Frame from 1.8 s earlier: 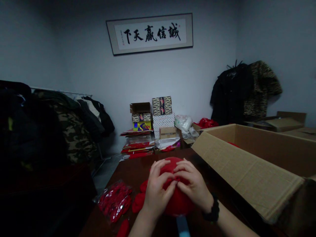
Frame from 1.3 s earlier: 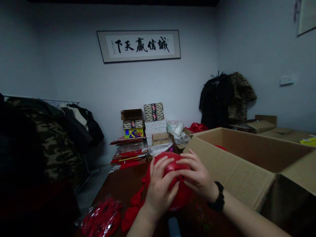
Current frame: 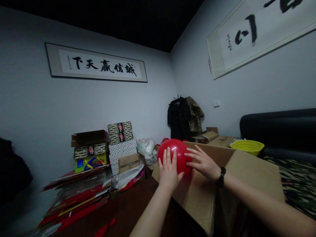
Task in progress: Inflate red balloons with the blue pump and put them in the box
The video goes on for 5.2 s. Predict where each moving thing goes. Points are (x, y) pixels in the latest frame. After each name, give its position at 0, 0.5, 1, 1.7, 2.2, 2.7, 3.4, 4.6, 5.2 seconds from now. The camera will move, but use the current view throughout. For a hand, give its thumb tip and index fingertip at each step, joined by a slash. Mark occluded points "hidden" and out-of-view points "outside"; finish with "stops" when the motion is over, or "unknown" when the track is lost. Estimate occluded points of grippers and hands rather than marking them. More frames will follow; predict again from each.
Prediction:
large inflated red balloon: (174, 157) (179, 153) (192, 151) (214, 166) stops
small red balloon: (103, 230) (103, 230) (103, 230) (103, 230) (103, 230) (103, 230) (103, 230) outside outside
left hand: (180, 171)/(176, 151) (190, 166)/(185, 146) (182, 160)/(177, 145) (190, 170)/(187, 153) (183, 187)/(178, 167) outside/(146, 217) outside/(105, 236) outside outside
right hand: (192, 165)/(187, 165) (198, 157)/(194, 146) (198, 152)/(198, 139) (194, 162)/(193, 151) (185, 177)/(183, 164) outside/(146, 216) outside/(114, 233) (115, 227)/(113, 228) outside

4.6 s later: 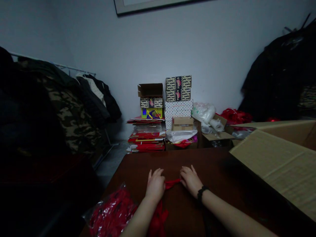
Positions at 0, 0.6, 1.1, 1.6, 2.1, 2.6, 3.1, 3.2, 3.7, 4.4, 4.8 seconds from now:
small red balloon: (170, 184) outside outside outside outside outside outside outside outside outside outside
left hand: (163, 184)/(166, 185) outside/(179, 235) outside outside outside outside outside outside outside outside outside
right hand: (183, 180)/(180, 180) outside outside outside outside outside outside outside outside outside outside

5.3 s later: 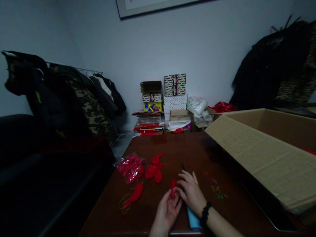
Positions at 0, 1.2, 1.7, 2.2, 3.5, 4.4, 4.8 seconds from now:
small red balloon: (173, 188) (169, 169) (173, 169) (170, 168) (173, 170) stops
blue hand pump: (193, 214) (192, 199) (192, 202) (191, 198) (184, 199) stops
left hand: (172, 191)/(173, 189) (168, 162)/(172, 162) (172, 167)/(177, 169) (177, 169)/(178, 170) (174, 172)/(176, 171) (176, 171)/(179, 172) (175, 172)/(176, 175)
right hand: (181, 189)/(178, 185) (195, 208)/(192, 194) (194, 211)/(192, 199) (194, 207)/(192, 196) (186, 210)/(188, 199) (185, 210)/(187, 201) (185, 212)/(187, 203)

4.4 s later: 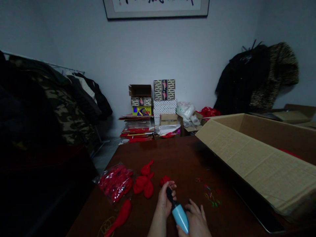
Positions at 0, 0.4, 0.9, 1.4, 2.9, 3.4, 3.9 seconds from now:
small red balloon: (164, 180) (165, 181) (157, 177) (163, 176) (162, 176) (162, 174) (163, 172)
blue hand pump: (180, 217) (179, 219) outside (188, 236) (179, 220) (178, 218) (177, 216)
left hand: (169, 182)/(172, 183) (168, 182)/(169, 187) (167, 183)/(168, 188) (170, 185)/(170, 190) (167, 181)/(168, 185) unknown

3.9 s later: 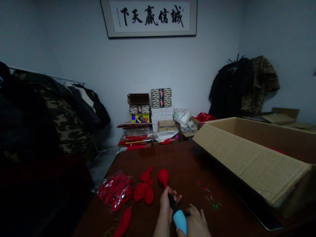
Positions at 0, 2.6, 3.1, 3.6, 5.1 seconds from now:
blue hand pump: (179, 220) (182, 227) (179, 220) (179, 220) (181, 226)

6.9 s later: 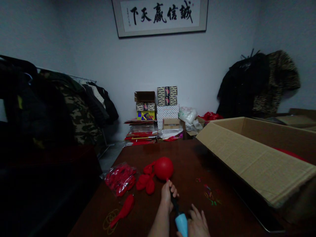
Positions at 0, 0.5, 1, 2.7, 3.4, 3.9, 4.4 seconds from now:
blue hand pump: (181, 223) (179, 217) (182, 224) (179, 220) stops

